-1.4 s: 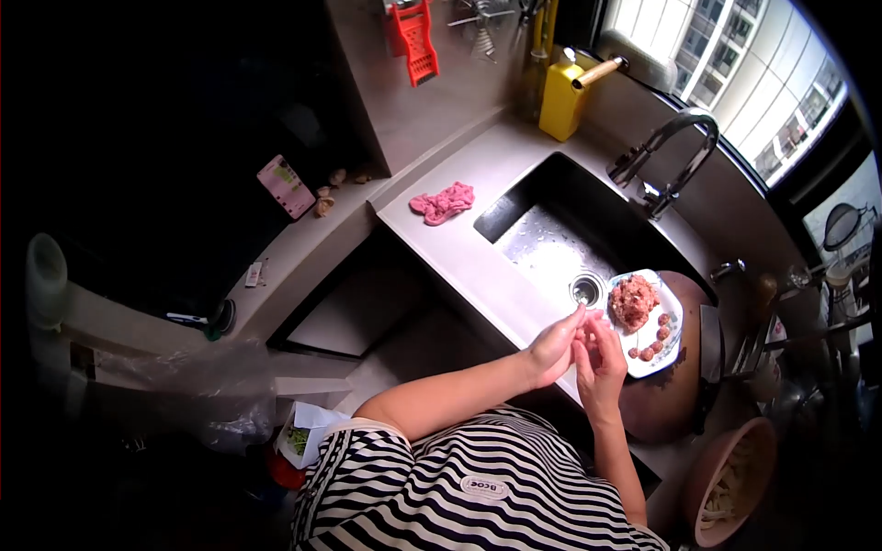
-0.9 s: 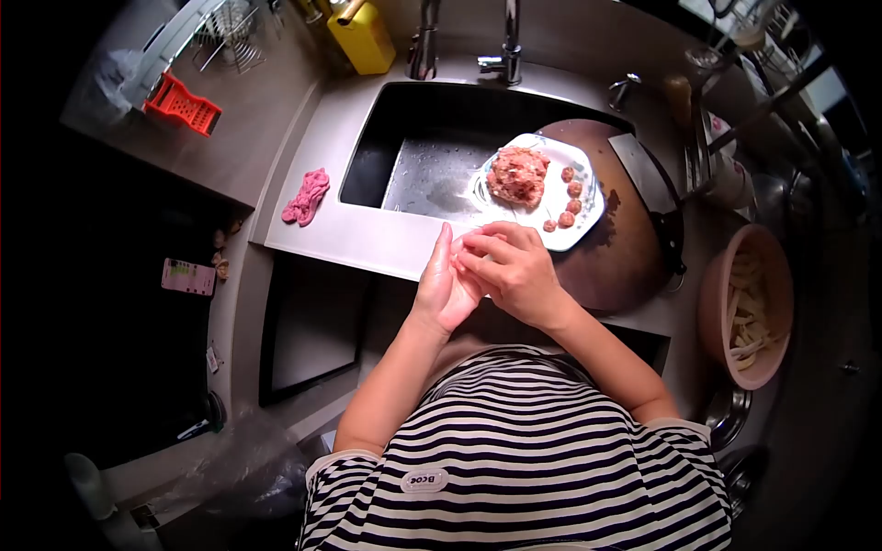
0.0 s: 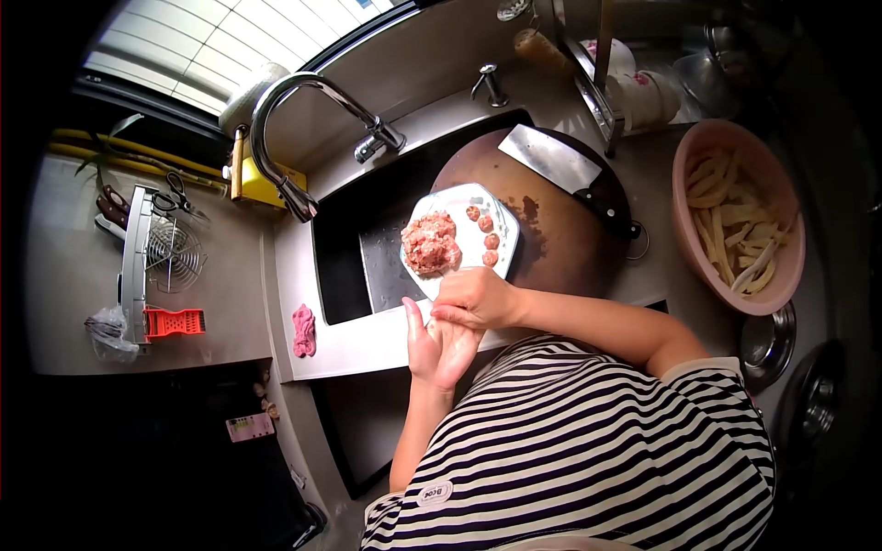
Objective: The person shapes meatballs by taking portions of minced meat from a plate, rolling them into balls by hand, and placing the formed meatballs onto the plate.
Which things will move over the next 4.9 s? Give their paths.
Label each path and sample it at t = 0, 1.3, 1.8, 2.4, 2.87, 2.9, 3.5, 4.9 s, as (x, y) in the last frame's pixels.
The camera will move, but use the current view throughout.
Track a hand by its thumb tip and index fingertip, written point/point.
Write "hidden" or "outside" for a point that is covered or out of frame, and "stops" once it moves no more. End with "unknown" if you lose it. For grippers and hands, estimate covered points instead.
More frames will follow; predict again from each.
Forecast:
left hand: (403, 297)/(468, 280) (360, 265)/(401, 227) (365, 263)/(408, 222) (367, 271)/(420, 242) (384, 267)/(427, 234) (385, 267)/(429, 233) (393, 265)/(417, 265) (383, 270)/(438, 265)
right hand: (438, 316)/(447, 310) (378, 362)/(345, 297) (359, 359)/(331, 294) (387, 283)/(372, 230) (406, 307)/(380, 255) (406, 298)/(383, 246) (424, 251)/(419, 213) (457, 241)/(434, 267)

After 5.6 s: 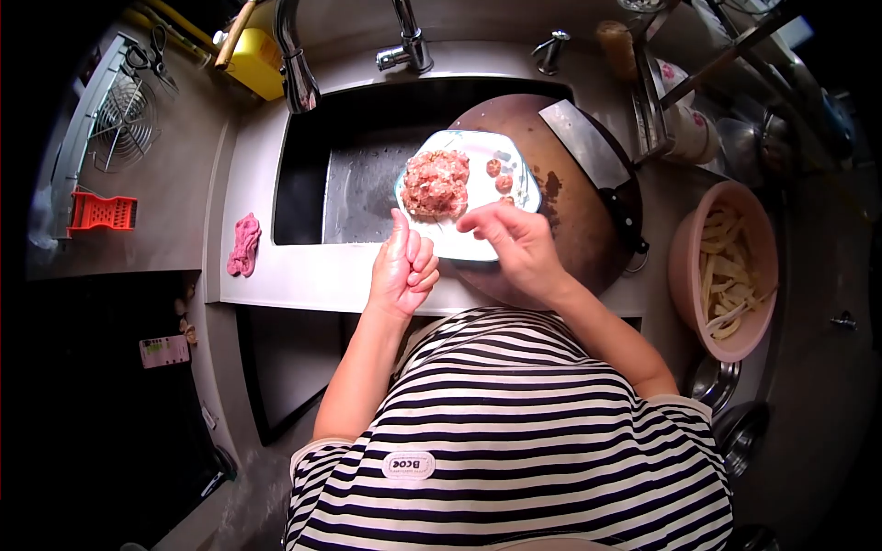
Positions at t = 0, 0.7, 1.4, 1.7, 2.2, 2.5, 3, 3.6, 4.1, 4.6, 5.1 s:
small raw meatball: hidden hidden hidden hidden hidden (452, 183) (436, 218) hidden hidden hidden hidden
left hand: (391, 212)/(404, 257) (451, 254)/(461, 228) (463, 237)/(462, 225) (465, 242)/(468, 228) (454, 241)/(455, 231) (436, 224)/(438, 218) (415, 200)/(450, 201) (414, 192)/(465, 174) (408, 188)/(497, 184) (407, 191)/(474, 192) (463, 190)/(497, 172)
right hand: (478, 222)/(465, 222) (529, 193)/(516, 200) (519, 199)/(509, 206) (501, 203)/(497, 204) (439, 195)/(438, 173) (455, 187)/(448, 175) (441, 244)/(430, 222) (432, 234)/(425, 197) (451, 179)/(463, 203) (485, 136)/(460, 155) (435, 192)/(450, 118)

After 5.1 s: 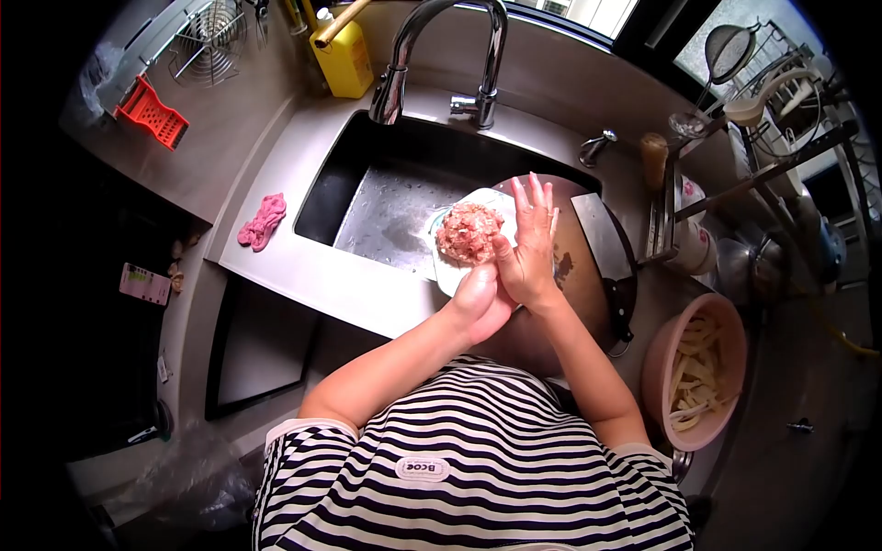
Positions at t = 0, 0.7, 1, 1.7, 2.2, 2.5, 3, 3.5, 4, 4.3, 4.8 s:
left hand: (505, 245)/(533, 240) (481, 227)/(517, 219) (484, 229)/(526, 224) (460, 217)/(501, 209) (458, 210)/(504, 207) (478, 214)/(533, 197) (481, 225)/(518, 218) (495, 235)/(531, 238) (479, 224)/(519, 218) (467, 234)/(511, 224) (477, 228)/(522, 240)
right hand: (488, 239)/(516, 182) (467, 263)/(484, 199) (458, 269)/(475, 193) (451, 282)/(473, 213) (452, 279)/(474, 213) (453, 262)/(476, 192) (453, 262)/(476, 189) (468, 248)/(495, 182) (461, 252)/(479, 197) (434, 287)/(448, 213) (624, 293)/(570, 245)

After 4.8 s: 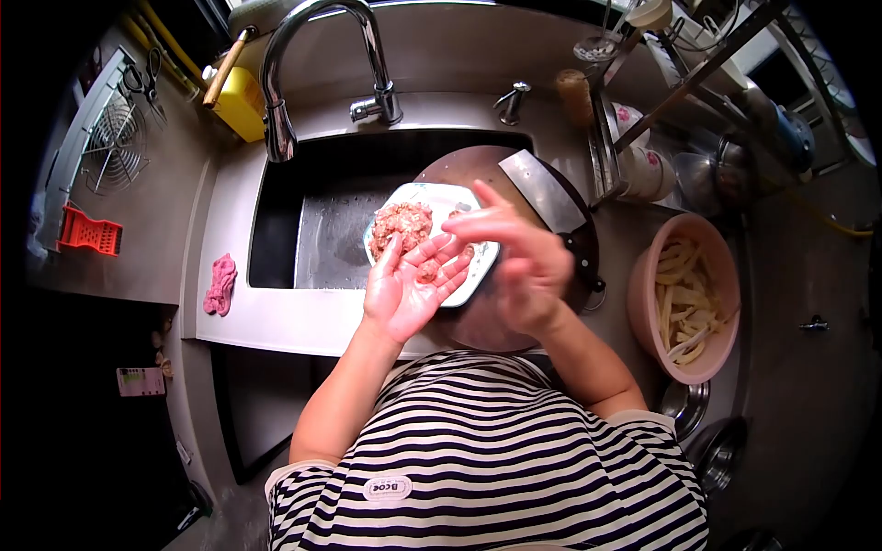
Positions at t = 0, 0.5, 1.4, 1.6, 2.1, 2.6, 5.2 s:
left hand: (392, 234)/(442, 230) (402, 243)/(428, 248) (395, 245)/(435, 248) (396, 232)/(457, 224) (368, 245)/(412, 229) (353, 248)/(407, 227) outside

